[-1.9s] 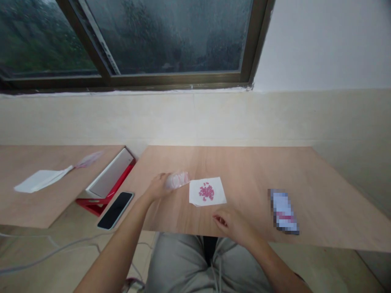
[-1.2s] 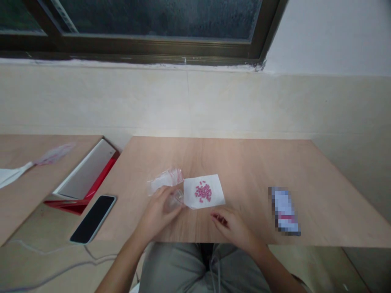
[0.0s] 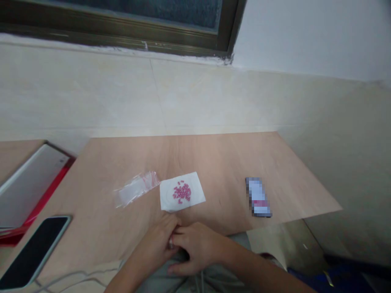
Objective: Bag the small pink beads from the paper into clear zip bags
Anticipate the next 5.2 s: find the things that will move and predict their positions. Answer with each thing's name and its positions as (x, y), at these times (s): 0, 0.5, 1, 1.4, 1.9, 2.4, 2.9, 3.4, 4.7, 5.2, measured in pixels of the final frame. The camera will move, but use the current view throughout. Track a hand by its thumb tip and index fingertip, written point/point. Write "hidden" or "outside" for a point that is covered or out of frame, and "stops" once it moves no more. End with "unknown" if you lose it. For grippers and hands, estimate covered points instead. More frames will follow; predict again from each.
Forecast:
small clear zip bag: (165, 225) (162, 221) (165, 222) (164, 221) (170, 223) (172, 223) (174, 226) (168, 224) stops
left hand: (175, 245)/(180, 235) (170, 219)/(169, 216) (174, 218)/(174, 206) (173, 218)/(172, 210) (178, 221)/(179, 213) (180, 221)/(181, 217) (183, 226)/(181, 222) (178, 222)/(177, 220) stops
right hand: (169, 281)/(171, 252) (186, 223)/(177, 218) (194, 206)/(189, 202) (194, 205)/(191, 203) (194, 198)/(194, 199) (194, 202)/(192, 201) (193, 199)/(191, 199) (186, 214)/(179, 211) (180, 216)/(176, 215) (189, 208)/(184, 207)

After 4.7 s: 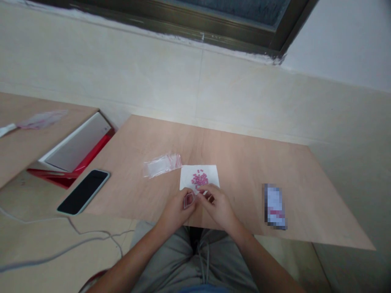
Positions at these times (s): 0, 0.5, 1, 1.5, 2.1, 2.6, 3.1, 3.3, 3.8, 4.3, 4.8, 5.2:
left hand: (196, 201)/(196, 199) (198, 201)/(197, 199) (196, 202)/(195, 201) (195, 202)/(195, 202) (196, 201)/(196, 200) (196, 201)/(196, 201) (196, 201)/(194, 201) (196, 201)/(194, 201) (195, 194)/(196, 193) (185, 183)/(194, 181) (187, 184)/(197, 184) (190, 190)/(191, 189)
right hand: (201, 195)/(197, 193) (206, 193)/(201, 190) (209, 190)/(206, 189) (202, 194)/(201, 193) (202, 198)/(197, 190) (199, 201)/(194, 195) (206, 193)/(200, 189) (216, 184)/(213, 184) (208, 191)/(204, 190) (202, 194)/(198, 198) (194, 205)/(192, 210) (195, 203)/(192, 204)

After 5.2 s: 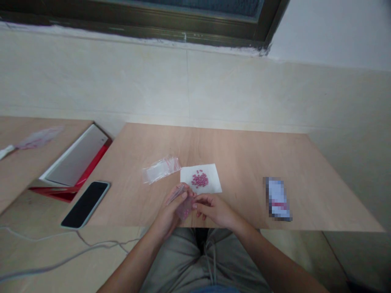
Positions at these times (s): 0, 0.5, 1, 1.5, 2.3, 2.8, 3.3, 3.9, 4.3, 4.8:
small clear zip bag: (185, 205) (182, 197) (185, 200) (180, 196) (190, 205) (190, 207) (189, 205) (183, 198) (183, 198) (188, 202)
left hand: (187, 192)/(189, 191) (194, 200)/(187, 190) (197, 204)/(192, 196) (193, 199)/(189, 197) (202, 209)/(201, 205) (195, 198)/(198, 192) (190, 195)/(192, 188) (196, 199)/(192, 199) (195, 199)/(192, 199) (199, 204)/(196, 202)
right hand: (194, 204)/(192, 206) (207, 194)/(203, 187) (208, 194)/(205, 192) (209, 195)/(202, 189) (212, 188)/(210, 187) (210, 193)/(206, 192) (201, 206)/(198, 209) (210, 195)/(206, 188) (209, 196)/(203, 193) (218, 182)/(217, 181)

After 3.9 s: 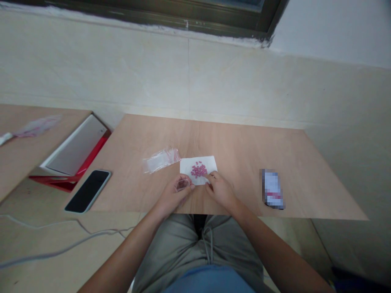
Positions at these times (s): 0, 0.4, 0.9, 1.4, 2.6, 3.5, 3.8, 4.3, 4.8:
small clear zip bag: (183, 185) (182, 185) (187, 189) (190, 188) (194, 190) (198, 190) (198, 185) (229, 160) (241, 150)
left hand: (195, 186)/(191, 186) (194, 186)/(191, 186) (198, 190)/(194, 189) (197, 186)/(200, 183) (199, 190)/(200, 191) (196, 187)/(195, 188) (190, 182)/(191, 183) (172, 172)/(174, 173) (167, 162)/(160, 147)
right hand: (208, 184)/(204, 177) (207, 185)/(202, 182) (216, 170)/(215, 170) (205, 184)/(202, 185) (203, 189)/(202, 191) (206, 187)/(205, 189) (208, 183)/(207, 185) (239, 157)/(237, 160) (242, 155)/(240, 153)

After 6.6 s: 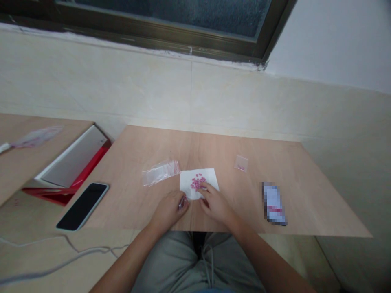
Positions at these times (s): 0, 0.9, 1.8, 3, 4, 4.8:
right hand: (203, 200)/(196, 189) (204, 196)/(197, 190) (205, 198)/(199, 193) (215, 186)/(212, 183) (206, 193)/(201, 189) (203, 199)/(196, 195)

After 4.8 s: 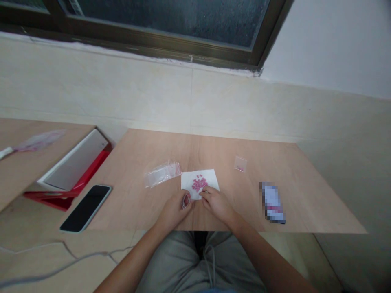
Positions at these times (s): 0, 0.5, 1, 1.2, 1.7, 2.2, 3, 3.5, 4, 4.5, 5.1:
small clear zip bag: (185, 199) (184, 200) (182, 197) (182, 198) (181, 198) (183, 199) (175, 197) stops
left hand: (192, 201)/(190, 203) (191, 200)/(189, 200) (188, 198)/(186, 198) (189, 199)/(187, 198) (188, 198)/(186, 197) (190, 200)/(191, 195) (184, 188)/(185, 186) (188, 193)/(187, 194) stops
right hand: (204, 199)/(198, 196) (208, 188)/(203, 185) (206, 191)/(202, 186) (208, 197)/(204, 192) (214, 205)/(211, 207) (201, 182)/(200, 182) (197, 185)/(195, 184) (195, 178)/(193, 178) (201, 185)/(200, 186) (199, 191)/(196, 185) (212, 190)/(209, 188)

